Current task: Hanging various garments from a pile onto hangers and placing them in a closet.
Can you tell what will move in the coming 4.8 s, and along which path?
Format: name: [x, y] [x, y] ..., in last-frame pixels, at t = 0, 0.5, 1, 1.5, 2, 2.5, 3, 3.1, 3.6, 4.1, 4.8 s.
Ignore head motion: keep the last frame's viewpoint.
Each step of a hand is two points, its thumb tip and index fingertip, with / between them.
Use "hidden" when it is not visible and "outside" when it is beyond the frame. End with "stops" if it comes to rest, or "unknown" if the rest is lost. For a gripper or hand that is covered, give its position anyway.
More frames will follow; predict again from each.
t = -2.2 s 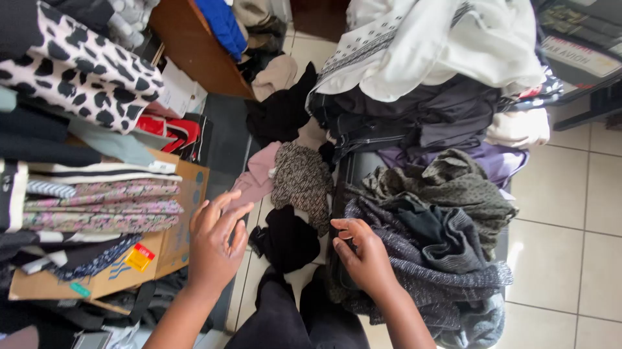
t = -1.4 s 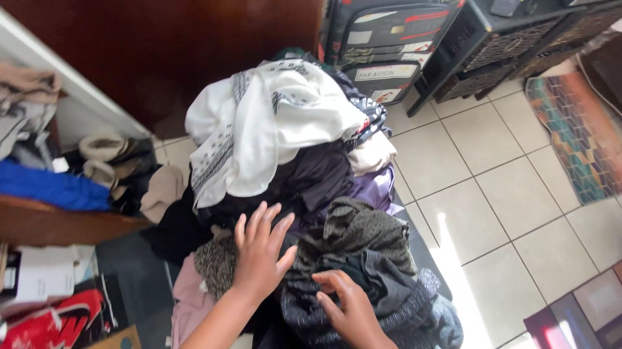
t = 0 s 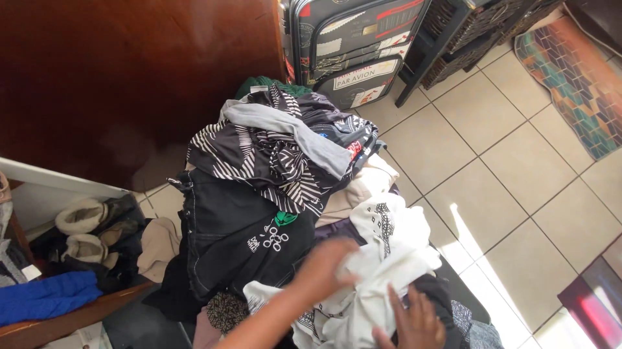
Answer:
white garment with black patterned trim: [364, 276] [407, 231] [407, 231] [407, 231] [407, 231] [407, 231] [407, 231] [407, 231] [407, 231] hidden hidden
black and white striped garment: [262, 160] [265, 156] [302, 195] [298, 216] [315, 239] [328, 267] [335, 264] [335, 264] [335, 264] hidden hidden
light gray garment: [287, 128] [287, 128] [287, 128] [287, 128] [288, 152] [349, 153] [371, 151] [371, 151] [371, 151] [371, 151] hidden
black printed denim jacket: [243, 238] [243, 238] [243, 238] [243, 238] [243, 238] [243, 238] [243, 238] [289, 171] [319, 171] [349, 263] hidden
left hand: [358, 280]/[355, 248] [292, 187]/[288, 169] [379, 310]/[385, 297] [358, 298]/[374, 280] [294, 191]/[296, 190] [341, 258]/[343, 258] [340, 215]/[345, 185] [343, 194]/[348, 155] [316, 197]/[334, 179] [357, 337]/[381, 326] unknown
right hand: [377, 331]/[389, 280] [372, 338]/[377, 285] [365, 294]/[387, 250] [369, 314]/[363, 286] [369, 289]/[367, 278] [345, 315]/[390, 259] [345, 306]/[336, 292] [345, 306]/[336, 294] [349, 309]/[340, 291] [409, 256]/[410, 244] unknown

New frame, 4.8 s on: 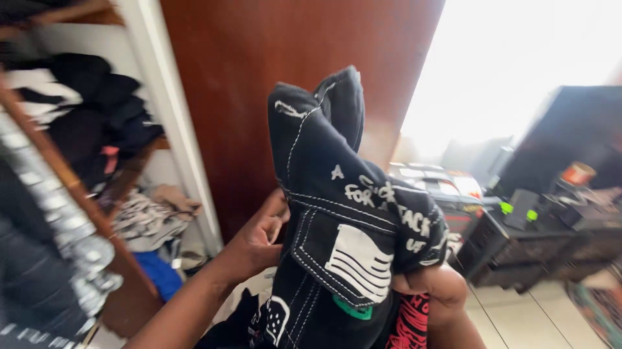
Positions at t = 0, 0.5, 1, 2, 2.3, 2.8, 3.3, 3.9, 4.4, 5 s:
black printed denim jacket: [335, 242] outside hidden hidden hidden hidden hidden hidden hidden hidden
left hand: [305, 245]/[299, 180] outside unknown
right hand: [400, 278]/[407, 254] outside unknown

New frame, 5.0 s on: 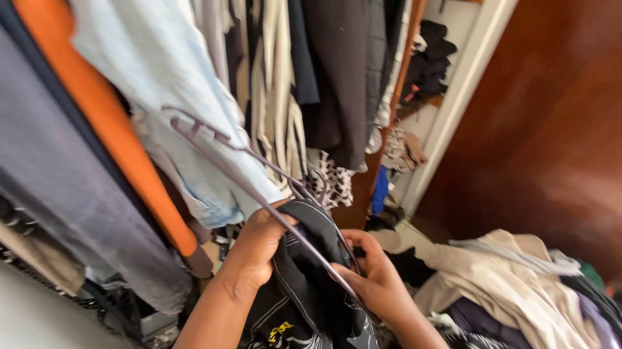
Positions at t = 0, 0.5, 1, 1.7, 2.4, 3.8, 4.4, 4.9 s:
black printed denim jacket: [306, 296] [365, 300] [356, 296] [348, 287] [349, 289] [347, 319] [343, 287] [316, 286]
dark purple plastic hanger: [277, 199] [360, 167] [389, 223] [369, 268] [364, 258] [373, 278] [371, 271] [384, 267]
left hand: [293, 216]/[300, 212] [338, 266]/[344, 236] [299, 255]/[306, 254] [312, 224]/[302, 221] [307, 250]/[303, 231] [353, 254]/[350, 241] [340, 262]/[330, 248] [342, 253]/[336, 235]
right hand: [331, 272]/[337, 238] [388, 243]/[383, 226] [433, 268]/[434, 256] [449, 286]/[429, 251] [436, 280]/[422, 249] [394, 301]/[399, 288] [403, 306]/[411, 284] [338, 336]/[361, 296]

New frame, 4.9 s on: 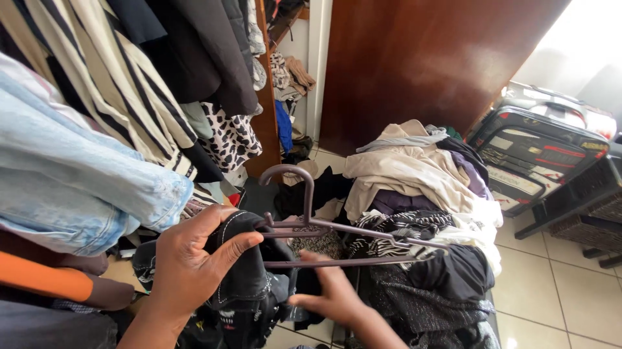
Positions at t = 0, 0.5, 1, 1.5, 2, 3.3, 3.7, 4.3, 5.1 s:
black printed denim jacket: [238, 291] [213, 310] [270, 288] [230, 271] [112, 241] outside outside outside outside
dark purple plastic hanger: [311, 238] [273, 274] [236, 250] [234, 211] [43, 223] hidden hidden hidden hidden
left hand: [258, 236]/[245, 216] [192, 272]/[188, 247] [186, 266]/[162, 247] [198, 216]/[175, 202] [43, 186]/[9, 143] unknown
right hand: [291, 302]/[302, 252] [294, 260]/[291, 259] [358, 188]/[354, 176] [297, 288]/[298, 244] [349, 210]/[305, 182] outside unknown

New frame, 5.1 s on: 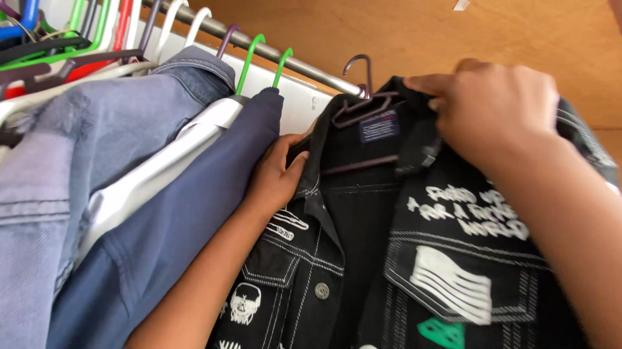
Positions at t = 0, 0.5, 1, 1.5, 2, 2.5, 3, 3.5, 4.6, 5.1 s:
black printed denim jacket: [379, 242] [389, 255] outside outside outside outside hidden hidden hidden hidden
dark purple plastic hanger: [364, 116] [366, 119] hidden hidden hidden hidden [288, 10] stops
gray-purple denim jacket: [68, 174] [68, 174] [68, 174] [68, 174] [68, 174] [68, 174] [68, 174] [166, 226] [242, 305] outside
left hand: [307, 159]/[302, 137] [309, 193]/[289, 152] outside/[244, 296] outside/[161, 330] outside outside outside unknown
right hand: [439, 101]/[419, 82] [402, 142]/[422, 96] outside outside outside outside outside unknown

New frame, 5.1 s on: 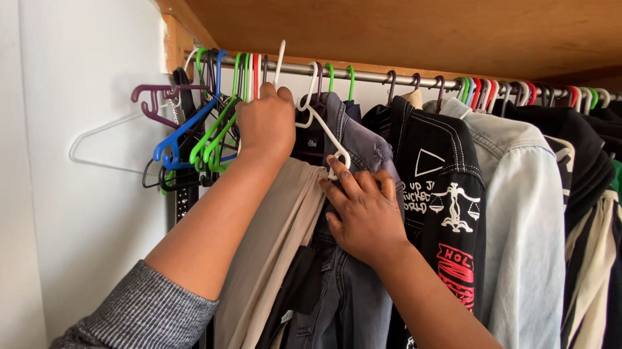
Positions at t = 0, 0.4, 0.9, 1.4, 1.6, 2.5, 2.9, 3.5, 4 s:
white plastic hanger: [275, 92] [272, 102] [266, 116] [278, 111] [287, 115] [301, 119] [307, 128] [328, 135] [352, 125]
beige trousers on white hanger: [277, 238] [266, 239] [271, 220] [305, 229] [303, 230] [290, 235] [288, 223] [341, 222] [353, 222]
gray-purple denim jacket: [355, 252] [373, 199] [373, 199] [373, 199] [373, 199] [373, 199] [373, 199] [425, 203] [444, 214]
left hand: [278, 112]/[277, 106] [264, 127]/[267, 121] [252, 146]/[254, 144] [266, 138]/[270, 134] [283, 136]/[287, 131] [315, 168]/[310, 125] [322, 229]/[299, 184] [384, 234]/[362, 186] [392, 225]/[372, 183]
right hand: [330, 215]/[326, 179] [308, 227]/[312, 186] [269, 238]/[287, 215] [320, 236]/[338, 216] [312, 242]/[327, 226] [326, 139]/[312, 146] [316, 158]/[317, 138] [367, 160]/[357, 132] [390, 143]/[374, 135]

